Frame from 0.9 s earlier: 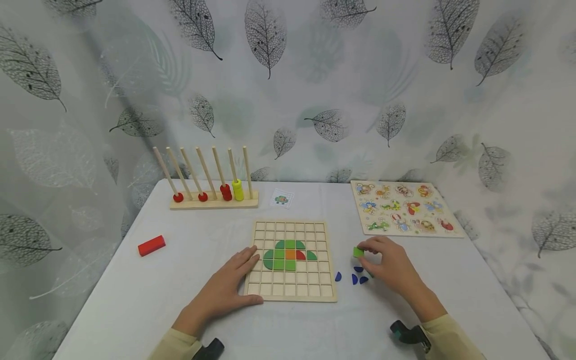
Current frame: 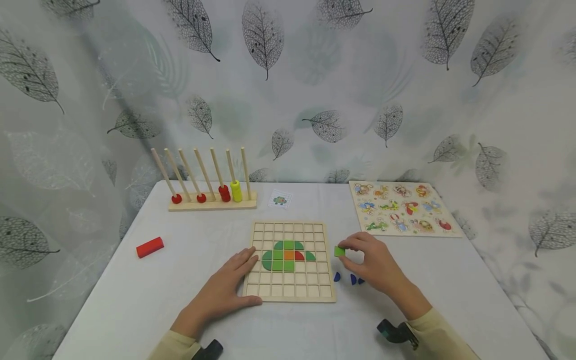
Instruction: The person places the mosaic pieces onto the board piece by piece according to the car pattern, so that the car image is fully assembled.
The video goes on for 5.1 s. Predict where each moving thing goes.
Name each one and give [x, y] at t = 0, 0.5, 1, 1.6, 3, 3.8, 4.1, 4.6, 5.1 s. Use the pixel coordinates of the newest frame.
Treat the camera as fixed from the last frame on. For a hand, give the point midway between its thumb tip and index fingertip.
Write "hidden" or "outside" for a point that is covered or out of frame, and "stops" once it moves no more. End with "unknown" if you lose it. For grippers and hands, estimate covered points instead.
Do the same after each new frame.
light green square tile: [339, 251] [329, 253] [321, 255] [310, 257] [300, 266] stops
right hand: [342, 254] [330, 255] [322, 257] [312, 261] [302, 269] [303, 267] [307, 263] [325, 254] [347, 249]

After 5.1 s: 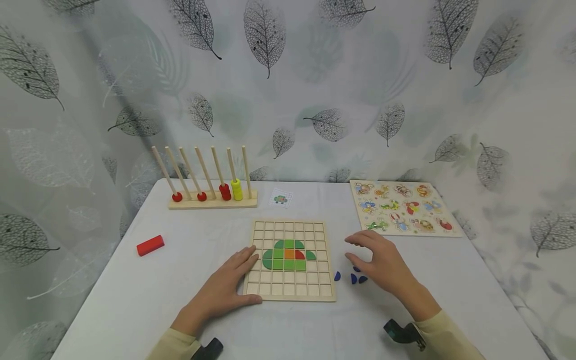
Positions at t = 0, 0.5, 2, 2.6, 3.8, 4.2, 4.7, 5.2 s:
dark green quarter-circle tile: [371, 270] [371, 270] [370, 272] [371, 273] [364, 260] [356, 256] [345, 254] [335, 255]
right hand: [349, 249] [366, 250] [374, 273] [374, 273] [367, 263] [359, 259] [348, 257] [337, 257]

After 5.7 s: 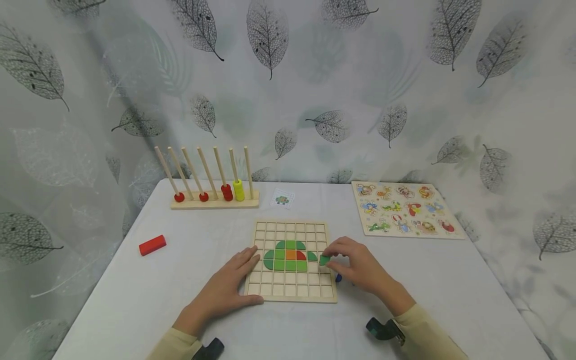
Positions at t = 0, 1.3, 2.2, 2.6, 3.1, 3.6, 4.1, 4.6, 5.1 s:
dark green quarter-circle tile: [324, 260] [312, 266] stops
right hand: [327, 262] [316, 268] [322, 262] [336, 255] [351, 255] [351, 263] [345, 274] stops

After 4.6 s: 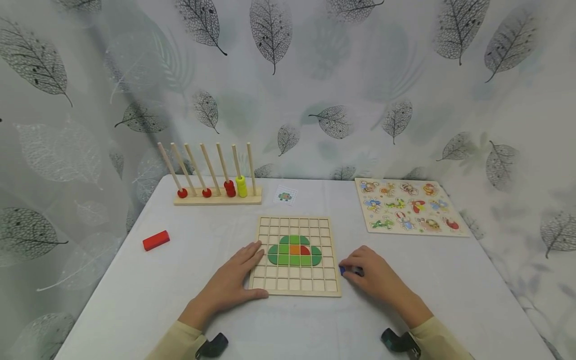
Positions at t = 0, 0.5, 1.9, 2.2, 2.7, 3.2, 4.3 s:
blue semicircle tile: [343, 270] [342, 267] [340, 254] [333, 255] [322, 258] [313, 264] [307, 271]
right hand: [345, 271] [344, 271] [340, 257] [334, 258] [322, 261] [315, 267] [307, 273]

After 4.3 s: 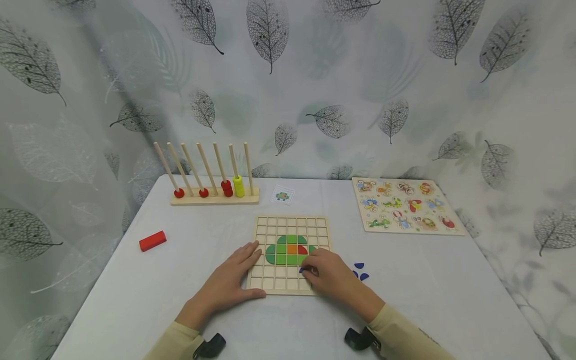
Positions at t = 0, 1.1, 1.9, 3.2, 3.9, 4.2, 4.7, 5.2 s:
right hand: [305, 273] [312, 264] [348, 247] [364, 260] [362, 267] [362, 267] [362, 262] [358, 258]

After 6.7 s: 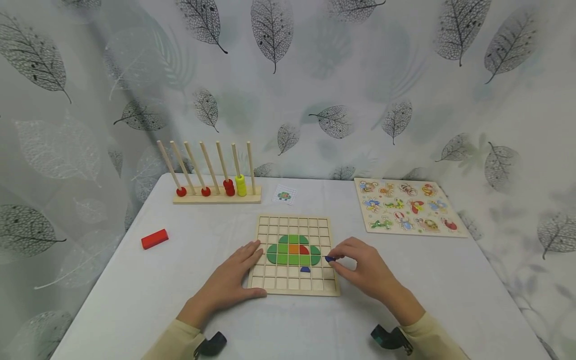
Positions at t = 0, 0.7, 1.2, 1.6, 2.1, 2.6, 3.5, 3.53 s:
blue semicircle tile: [330, 258] [317, 264] [309, 269] [306, 273] stops
right hand: [331, 263] [317, 269] [312, 273] [308, 276] stops

